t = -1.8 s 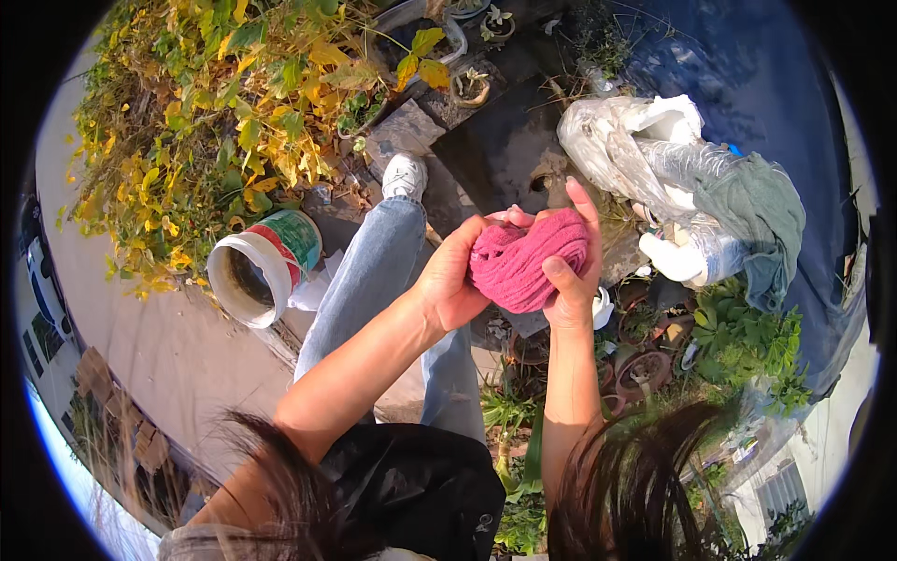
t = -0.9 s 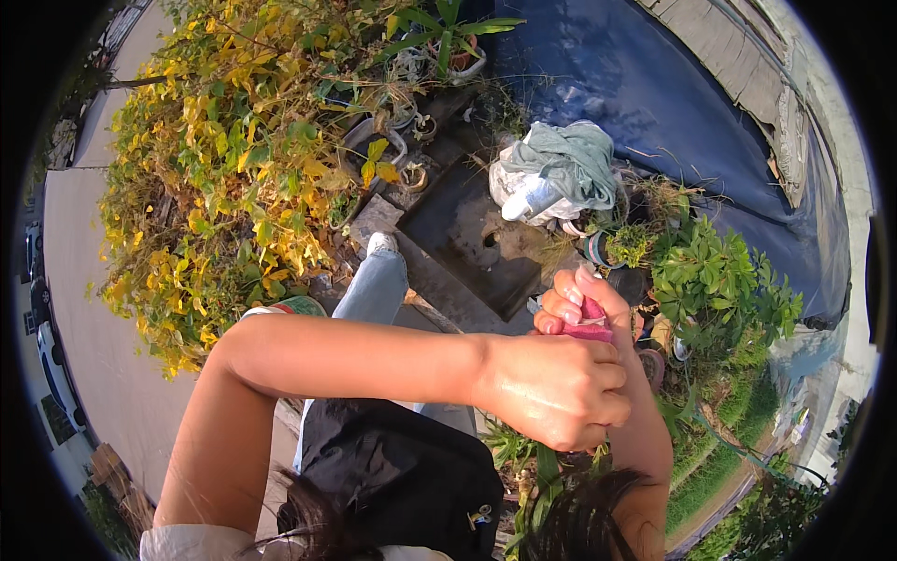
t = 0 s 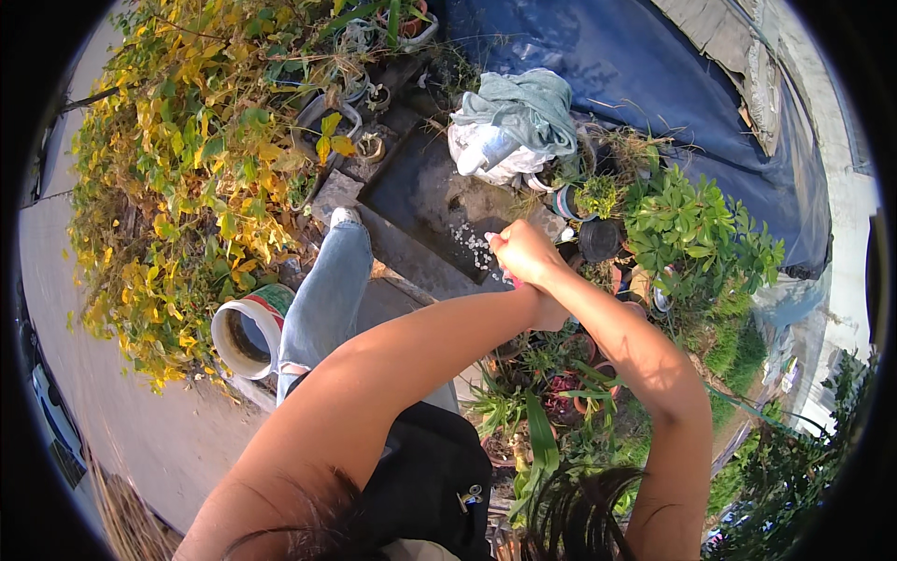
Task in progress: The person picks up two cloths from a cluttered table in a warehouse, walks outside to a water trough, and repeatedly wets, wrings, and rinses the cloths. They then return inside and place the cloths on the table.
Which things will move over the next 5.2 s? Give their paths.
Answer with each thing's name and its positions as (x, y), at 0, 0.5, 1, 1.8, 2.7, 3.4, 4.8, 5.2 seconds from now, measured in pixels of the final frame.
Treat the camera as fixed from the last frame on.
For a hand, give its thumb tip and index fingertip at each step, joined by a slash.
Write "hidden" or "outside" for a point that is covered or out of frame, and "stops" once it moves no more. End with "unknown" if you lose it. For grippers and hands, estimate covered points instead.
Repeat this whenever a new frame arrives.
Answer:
pink cloth: (516, 280) (515, 258) (462, 226) (514, 119) stops
grey-green cloth: (524, 111) (524, 111) (524, 111) (635, 292) (531, 282) (511, 330) (554, 256) (576, 273)
left hand: (537, 311)/(532, 306) (524, 307)/(518, 301) (479, 208)/(489, 192) (511, 80)/(476, 58) (504, 236)/(530, 251) (521, 282)/(537, 292) (536, 312)/(541, 310) (563, 317)/(561, 209)
right hand: (492, 237)/(504, 262) (499, 214)/(507, 240) (568, 101)/(554, 116) (634, 303)/(688, 279) (565, 278)/(577, 259) (469, 377)/(497, 360) (549, 233)/(534, 237) (619, 241)/(610, 243)

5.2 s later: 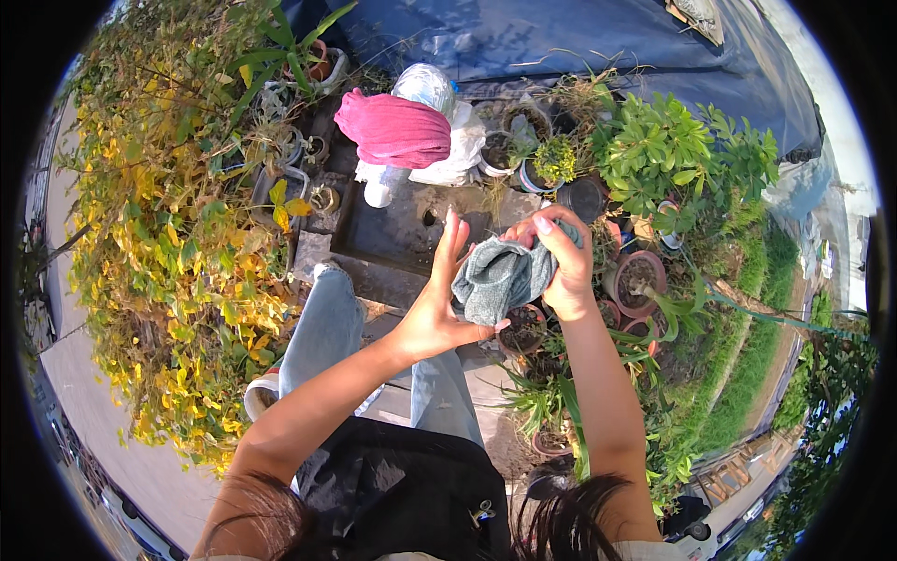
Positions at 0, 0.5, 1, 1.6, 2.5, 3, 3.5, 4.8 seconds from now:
pink cloth: (394, 130) (394, 130) (394, 130) (394, 130) (394, 130) (383, 130) (524, 390) (199, 516)
grey-green cloth: (502, 276) (466, 315) (509, 306) (480, 324) (485, 278) (228, 200) outside outside
left hand: (503, 329)/(461, 213) (417, 294)/(475, 289) (501, 350)/(524, 357) (480, 410)/(483, 395) (516, 338)/(516, 335) (250, 237)/(249, 230) outside outside
right hand: (540, 221)/(531, 228) (415, 403)/(418, 392) (534, 256)/(515, 265) (419, 286)/(446, 311) (449, 244)/(466, 268) (404, 164)/(399, 96) (505, 377)/(519, 350) (198, 520)/(194, 508)

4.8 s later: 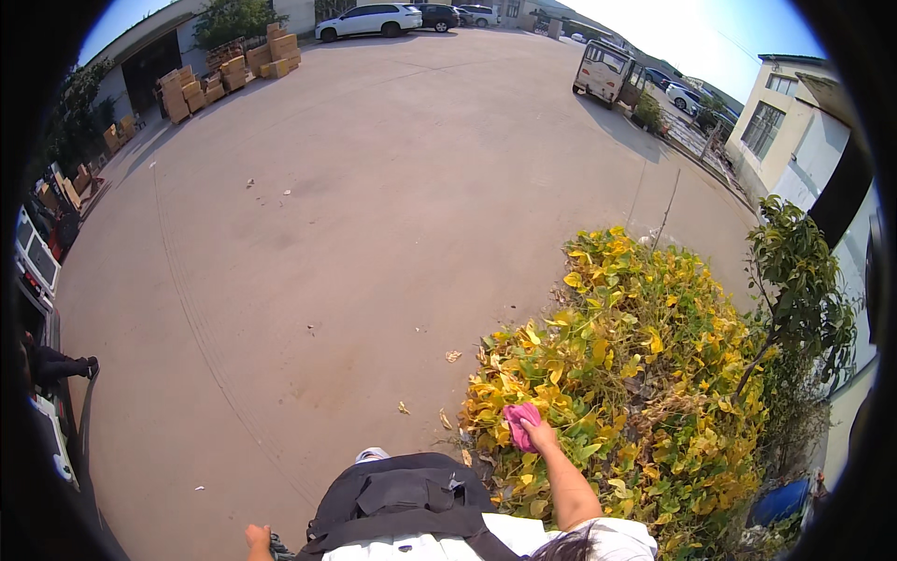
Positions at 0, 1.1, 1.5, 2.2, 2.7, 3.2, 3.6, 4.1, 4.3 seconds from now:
pink cloth: (521, 425) (566, 244) (591, 212) (643, 185) (654, 186) (691, 197) (737, 185) (755, 182) (764, 182)
grey-green cloth: (279, 547) (416, 186) (482, 146) (559, 134) (619, 136) (669, 156) (683, 154) (745, 174) (758, 183)
left hand: (269, 524)/(259, 528) (423, 180)/(415, 180) (490, 147)/(480, 144) (559, 131)/(556, 131) (620, 135)/(617, 134) (655, 141)/(653, 140) (686, 154)/(685, 154) (745, 175)/(745, 176) (756, 181)/(756, 183)
right hand: (522, 421)/(534, 424) (573, 245)/(580, 255) (578, 210)/(586, 222) (641, 184)/(646, 192) (651, 183)/(653, 189) (691, 195)/(692, 201) (738, 185)/(741, 189) (759, 184)/(759, 185) (768, 185)/(768, 184)

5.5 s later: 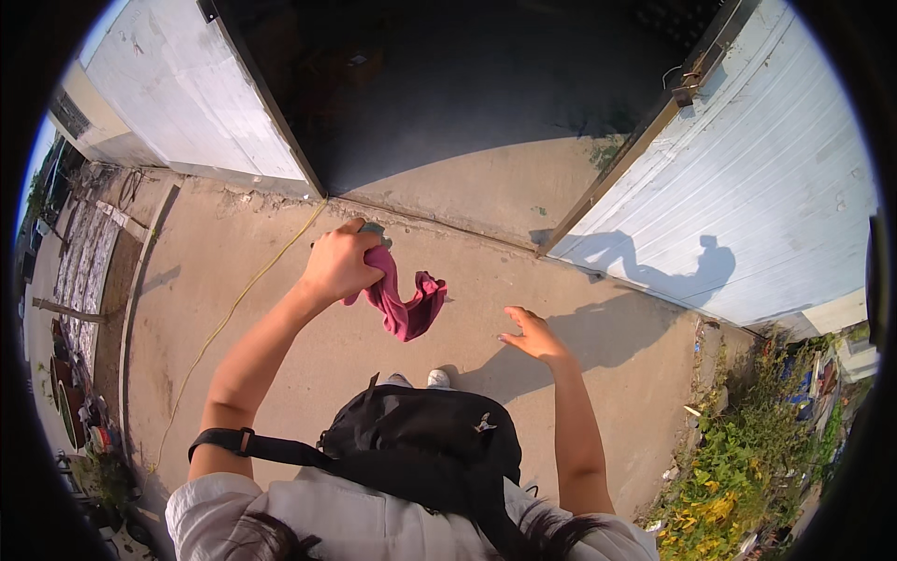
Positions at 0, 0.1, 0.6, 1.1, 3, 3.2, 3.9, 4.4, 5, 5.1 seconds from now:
pink cloth: (401, 297) (374, 198) (424, 38) outside (702, 73) (697, 77) (741, 67) (751, 68) (770, 85) (772, 88)
grey-green cloth: (374, 234) (361, 139) (430, 43) outside (695, 71) (701, 79) (746, 69) (752, 69) (773, 93) (775, 97)
left hand: (372, 270)/(370, 251) (364, 176)/(359, 161) (445, 33)/(445, 28) outside unknown
right hand: (501, 336)/(509, 310) (485, 277)/(489, 253) (499, 92)/(503, 81) (562, 10)/(583, 7) (701, 72)/(705, 75) (704, 78)/(710, 86) (743, 67)/(744, 72) (756, 72)/(758, 74) (774, 93)/(776, 95) (776, 98)/(778, 99)

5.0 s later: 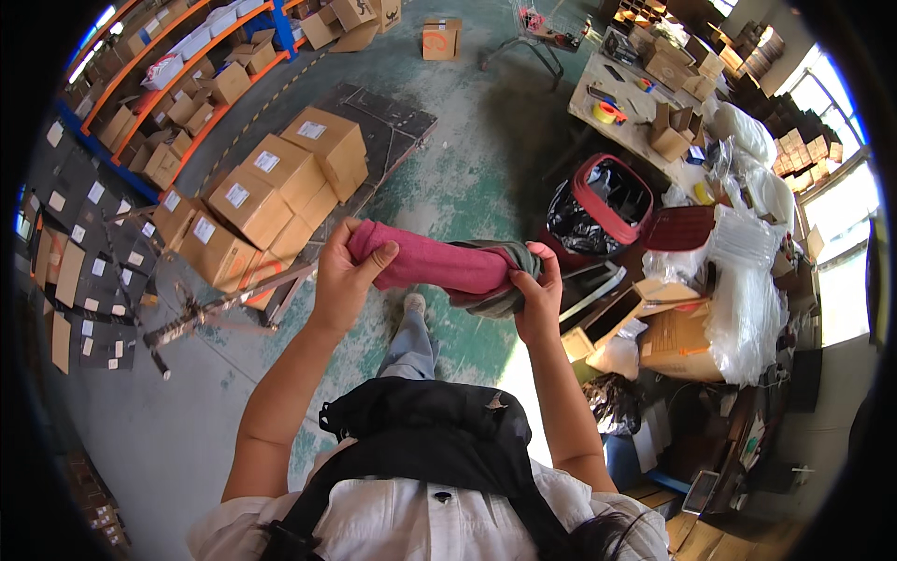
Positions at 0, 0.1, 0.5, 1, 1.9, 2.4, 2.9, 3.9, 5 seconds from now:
pink cloth: (428, 264) (433, 213) (467, 105) (523, 30) (605, 5) (599, 37) (634, 52) (660, 89) (655, 86)
grey-green cloth: (505, 278) (507, 221) (537, 118) (575, 38) (596, 17) (609, 29) (637, 37) (644, 34) (640, 30)
left hand: (393, 241)/(379, 235) (393, 157)/(377, 158) (449, 44)/(432, 34) (494, 6)/outside outside (588, 12)/(588, 17) (626, 30)/(629, 30) (668, 72)/(665, 78) (639, 27)/(630, 29)
right hand: (513, 273)/(528, 245) (516, 211)/(527, 188) (549, 102)/(548, 93) (574, 38)/(577, 30) (625, 14)/(623, 21) (613, 29)/(620, 37) (647, 38)/(650, 46) (642, 32)/(650, 40) (656, 35)/(661, 36)

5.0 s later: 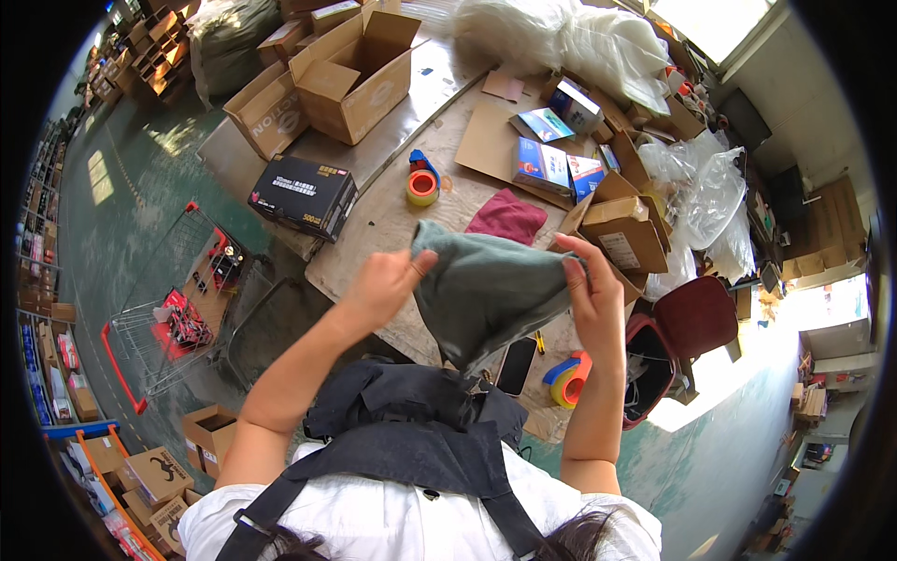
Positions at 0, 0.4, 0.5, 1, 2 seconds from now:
grey-green cloth: (484, 289) (447, 266) (437, 251) (404, 276) (248, 181)
left hand: (433, 257)/(404, 278) (331, 216)/(346, 235) (313, 205)/(319, 206) (288, 220)/(288, 182) (179, 115)/(177, 110)
right hand: (565, 263)/(566, 236) (566, 259)/(565, 244) (579, 244)/(580, 228) (542, 240)/(547, 179) (360, 99)/(364, 91)

